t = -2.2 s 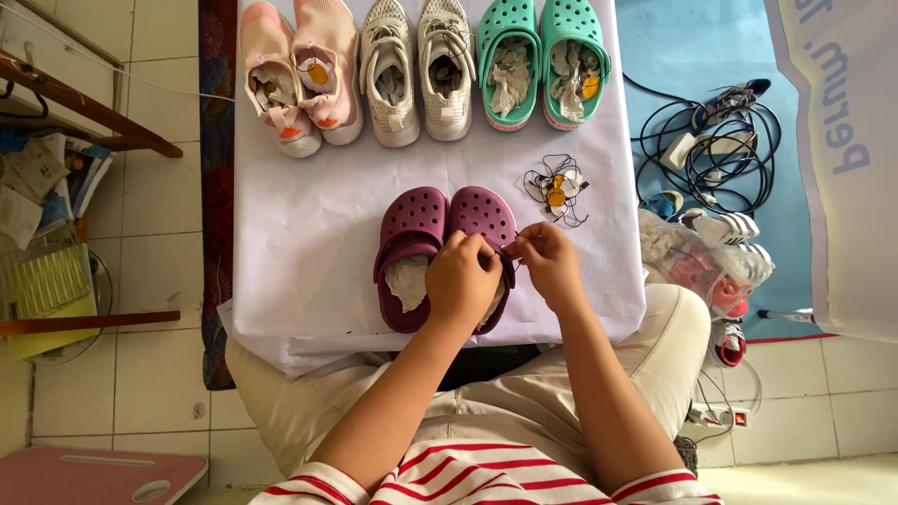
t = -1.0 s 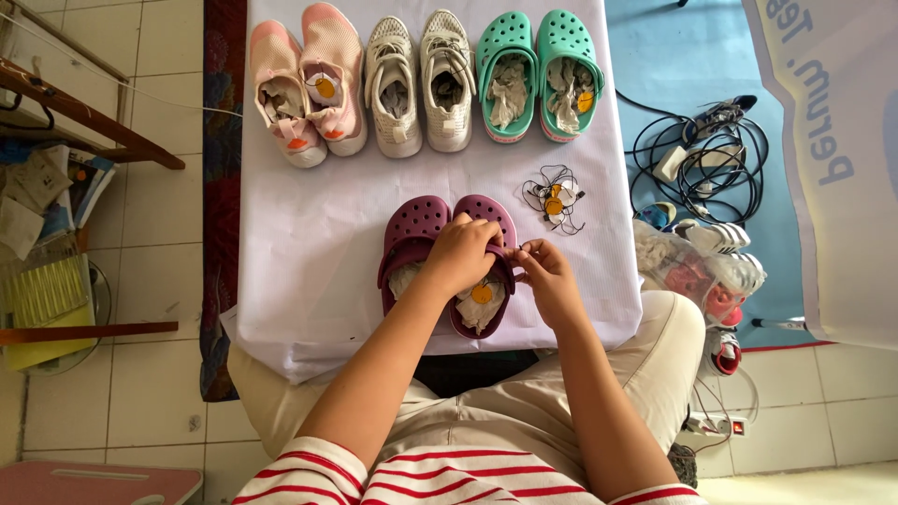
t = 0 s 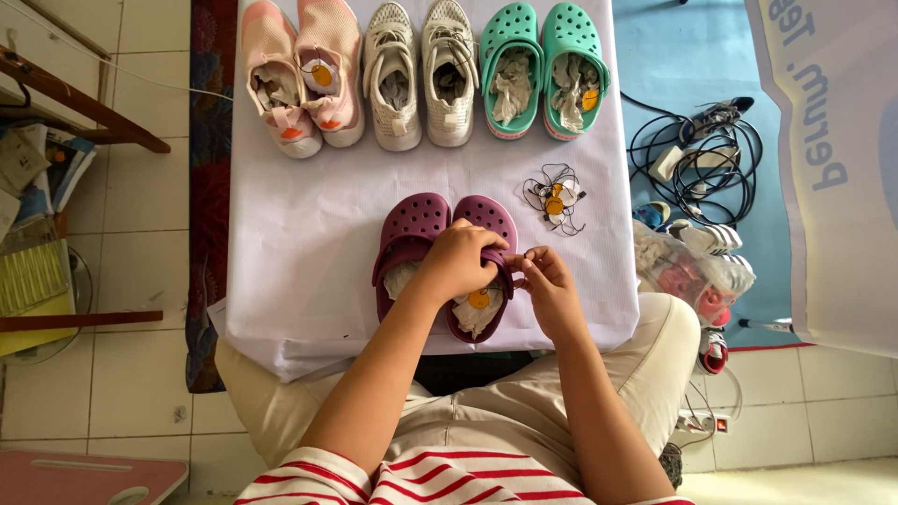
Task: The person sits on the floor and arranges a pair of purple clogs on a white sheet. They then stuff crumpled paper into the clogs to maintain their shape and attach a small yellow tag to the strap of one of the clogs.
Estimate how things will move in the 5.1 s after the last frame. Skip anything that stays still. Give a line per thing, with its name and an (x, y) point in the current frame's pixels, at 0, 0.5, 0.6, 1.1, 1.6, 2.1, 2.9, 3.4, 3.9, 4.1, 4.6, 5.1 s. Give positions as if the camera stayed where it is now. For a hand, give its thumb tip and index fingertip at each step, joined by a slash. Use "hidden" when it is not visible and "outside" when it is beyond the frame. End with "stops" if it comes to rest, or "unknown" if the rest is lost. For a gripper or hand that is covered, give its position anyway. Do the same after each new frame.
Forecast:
yellow tag with black string: (478, 299) (481, 300) (481, 298) (490, 295) (489, 283) (483, 280) (483, 269) (485, 244) (485, 245) (488, 249) (496, 255) (497, 254)
left hand: (494, 264)/(504, 249) (501, 254)/(505, 250) (501, 252)/(505, 249) (497, 238)/(503, 225) (484, 225)/(494, 216) (476, 222)/(485, 217) (477, 222)/(484, 219) (478, 225)/(486, 223) (479, 228)/(489, 223) (484, 233)/(494, 229) (489, 236)/(497, 237) (493, 241)/(501, 238)
right hand: (524, 261)/(525, 260) (525, 260)/(526, 259) (526, 261)/(527, 260) (547, 251)/(548, 253) (504, 244)/(505, 237) (495, 248)/(494, 238) (491, 238)/(495, 235) (517, 252)/(521, 252) (492, 292)/(490, 289) (500, 284)/(500, 282) (507, 273)/(513, 273) (496, 263)/(500, 256)

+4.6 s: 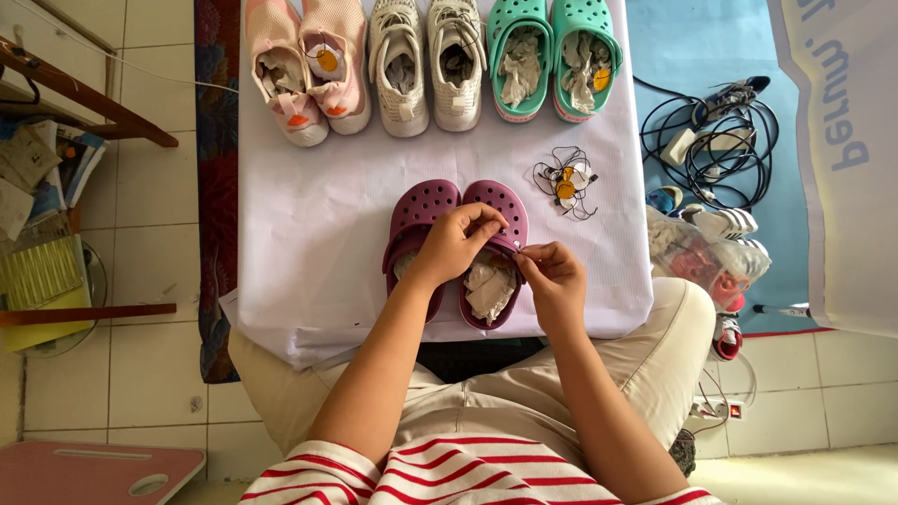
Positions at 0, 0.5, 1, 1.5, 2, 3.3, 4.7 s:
right hand: (518, 257)/(524, 257) (507, 247)/(511, 240) (511, 242)/(512, 238) (510, 242)/(512, 237) (513, 241)/(518, 236) (509, 241)/(511, 239) (505, 238)/(508, 239)

